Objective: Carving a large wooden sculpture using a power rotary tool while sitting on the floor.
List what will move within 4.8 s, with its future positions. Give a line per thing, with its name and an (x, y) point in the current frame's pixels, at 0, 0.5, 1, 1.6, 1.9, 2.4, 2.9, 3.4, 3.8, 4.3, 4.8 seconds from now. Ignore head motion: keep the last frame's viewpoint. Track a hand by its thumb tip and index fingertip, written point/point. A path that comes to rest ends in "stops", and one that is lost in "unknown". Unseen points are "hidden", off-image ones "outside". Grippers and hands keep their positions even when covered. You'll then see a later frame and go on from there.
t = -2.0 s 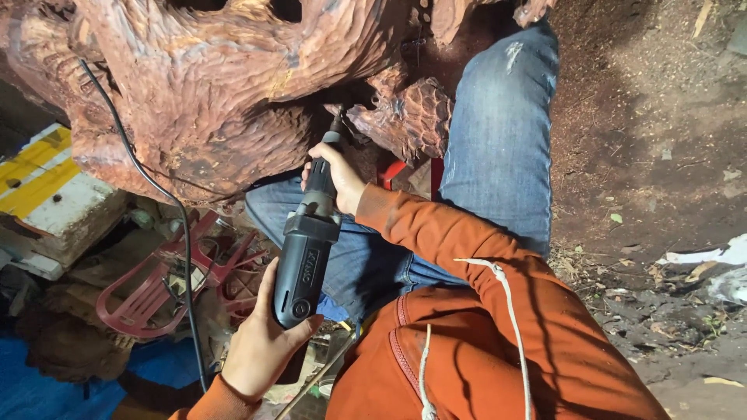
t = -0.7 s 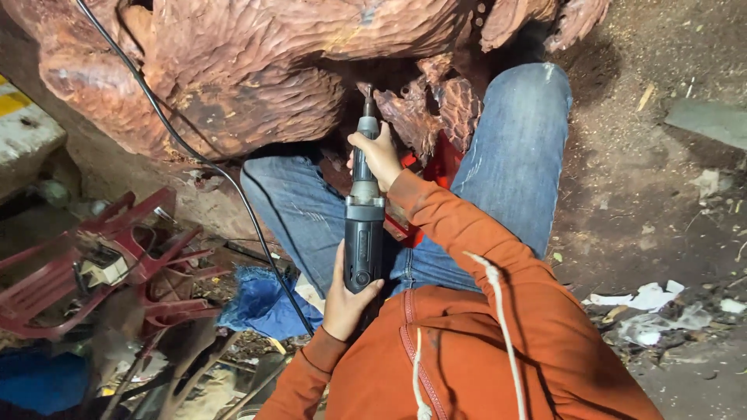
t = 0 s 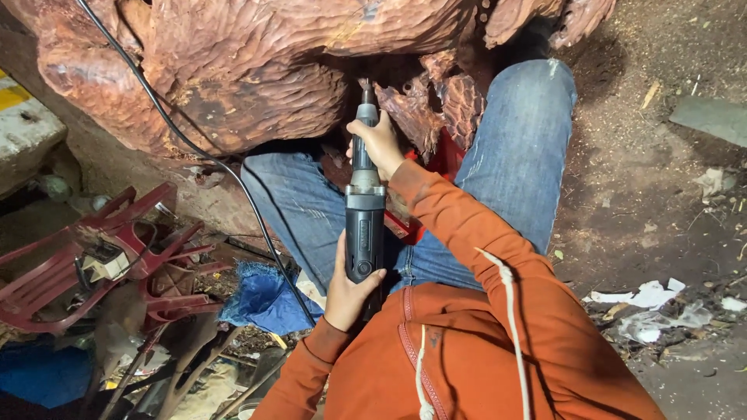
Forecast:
black and gray corded rotary tool: (365, 198) (366, 198) (367, 195) (361, 192) (364, 190) (364, 191) (358, 184) (362, 180) (365, 184) stops
left hand: (391, 262)/(344, 221) (391, 267)/(344, 223) (394, 263)/(346, 219) (393, 257)/(343, 218) (392, 256)/(344, 213) (403, 256)/(352, 219) (393, 251)/(343, 211) (391, 251)/(343, 202) (404, 248)/(351, 208) (401, 251)/(347, 209) (396, 255)/(343, 211)
right hand: (348, 125)/(362, 120) (353, 124)/(364, 122) (352, 120)/(364, 119) (342, 119)/(356, 120) (350, 114)/(359, 120) (341, 119)/(353, 123) (341, 112)/(349, 118) (350, 102)/(356, 112) (344, 109)/(351, 117) stops

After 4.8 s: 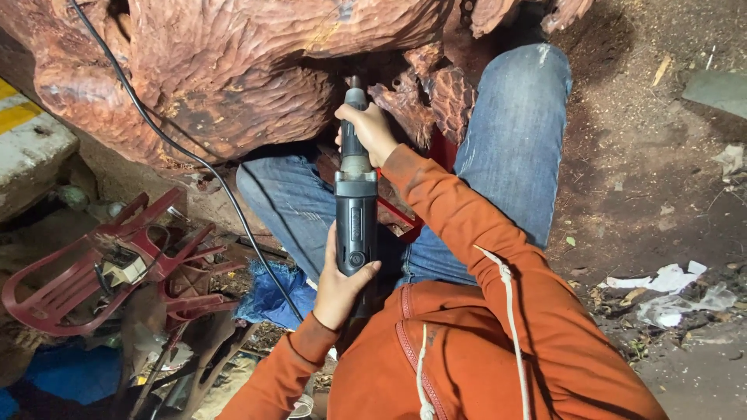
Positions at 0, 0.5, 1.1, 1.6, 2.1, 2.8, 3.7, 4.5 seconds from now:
right hand: (338, 111)/(347, 117) (334, 120)/(347, 120) (349, 113)/(357, 119) (343, 105)/(351, 114) (349, 102)/(349, 111) stops

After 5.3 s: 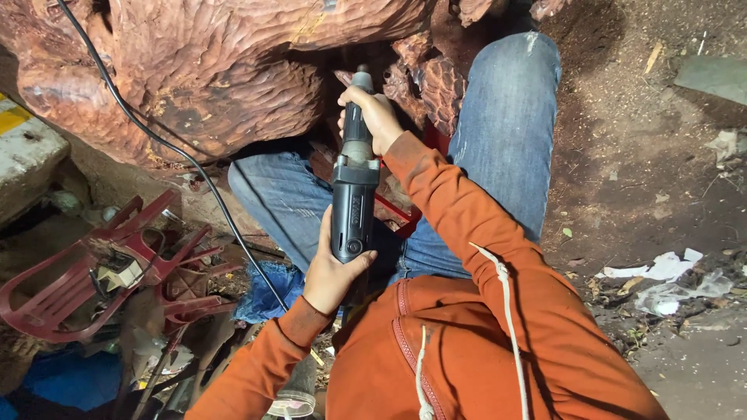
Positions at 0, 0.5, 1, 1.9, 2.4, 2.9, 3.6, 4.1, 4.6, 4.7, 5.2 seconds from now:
black and gray corded rotary tool: (356, 174) (354, 174) (356, 171) (358, 171) (355, 169) (353, 166) (359, 169) (367, 173) (384, 184) (387, 185) (391, 182)
left hand: (382, 250)/(333, 199) (390, 244)/(337, 197) (395, 240)/(343, 196) (389, 241)/(338, 192) (392, 240)/(340, 194) (372, 252)/(338, 200) (373, 255)/(344, 205) (394, 255)/(349, 202) (408, 260)/(368, 218) (408, 258)/(372, 218) (410, 253)/(376, 208)
right hand: (341, 96)/(343, 105) (336, 102)/(341, 109) (337, 99)/(342, 106) (337, 93)/(345, 101) (332, 91)/(339, 100) (338, 83)/(339, 96) (347, 92)/(350, 96) (357, 93)/(363, 103) (370, 107)/(394, 104) (373, 107)/(397, 102) (379, 104)/(407, 96)

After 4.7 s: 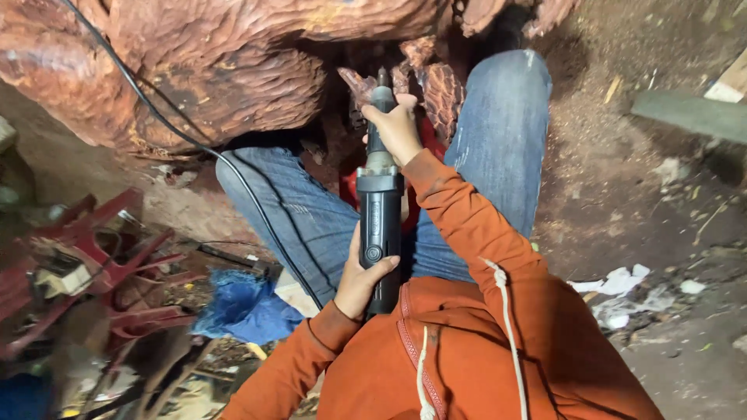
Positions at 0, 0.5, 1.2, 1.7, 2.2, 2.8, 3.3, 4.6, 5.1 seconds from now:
black and gray corded rotary tool: (379, 183) (383, 181) (385, 181) (379, 182) (379, 184) (382, 192) (380, 191) (379, 188) (373, 199)
left hand: (402, 255)/(363, 216) (406, 250)/(369, 206) (406, 254)/(367, 209) (406, 253)/(366, 211) (405, 256)/(361, 209) (406, 264)/(365, 218) (404, 263)/(363, 219) (406, 261)/(362, 218) (392, 273)/(352, 223)
right hand: (368, 106)/(390, 104) (373, 104)/(399, 99) (373, 107)/(396, 102) (369, 107)/(394, 97) (371, 106)/(393, 100) (375, 117)/(400, 105) (372, 118)/(399, 105) (368, 111)/(395, 98) (375, 124)/(396, 118)

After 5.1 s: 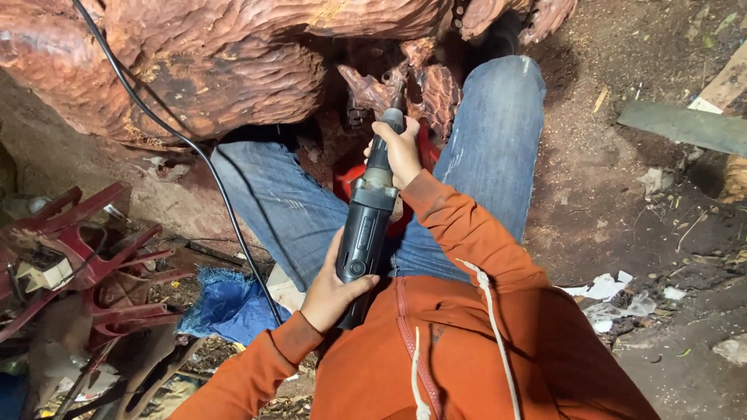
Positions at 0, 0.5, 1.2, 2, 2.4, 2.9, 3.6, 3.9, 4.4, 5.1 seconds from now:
black and gray corded rotary tool: (373, 197) (357, 196) (340, 168) (339, 166) (340, 148) (335, 164) (381, 182) (380, 176) stops
left hand: (391, 272)/(351, 220) (358, 290)/(321, 224) (327, 266)/(292, 185) (336, 264)/(292, 183) (328, 236)/(297, 156) (333, 258)/(287, 176) (402, 261)/(355, 205) (412, 261)/(359, 200) (401, 260)/(349, 195) (393, 266)/(347, 199)
right hand: (378, 122)/(399, 118) (359, 123)/(367, 130) (361, 98)/(353, 105) (354, 98)/(344, 112) (362, 88)/(351, 101) (349, 95)/(340, 109) (374, 113)/(380, 121) (368, 110)/(371, 118) (367, 103)/(369, 112) (371, 108)/(373, 116)

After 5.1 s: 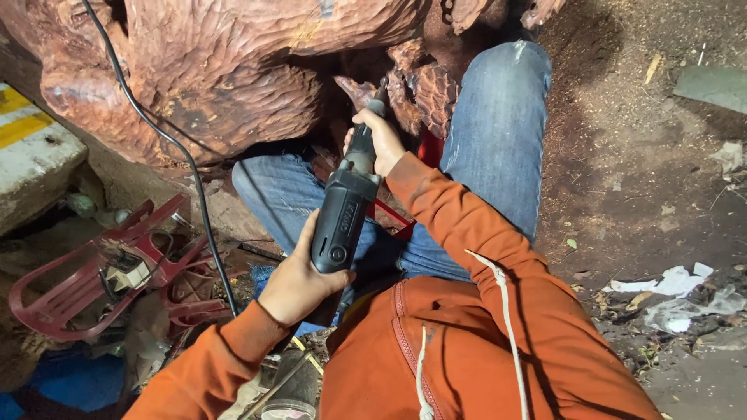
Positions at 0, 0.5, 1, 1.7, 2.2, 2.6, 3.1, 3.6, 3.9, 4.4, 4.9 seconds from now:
black and gray corded rotary tool: (353, 184) (357, 188) (358, 186) (372, 185) (371, 209) (398, 179) (408, 173) (401, 181) (399, 181) (395, 173) (399, 171)
left hand: (361, 276)/(322, 211) (377, 271)/(332, 212) (377, 270)/(336, 208) (397, 262)/(348, 210) (381, 287)/(343, 234) (413, 268)/(381, 214) (410, 261)/(387, 211) (409, 265)/(384, 216) (405, 263)/(381, 214) stops
right hand: (352, 119)/(357, 127) (348, 119)/(353, 126) (351, 121)/(357, 128) (356, 115)/(362, 122) (361, 138)/(371, 137) (372, 114)/(405, 97) (385, 111)/(407, 94) (375, 118)/(396, 102) (376, 119)/(394, 106) (380, 109)/(392, 100) (379, 105)/(397, 93)

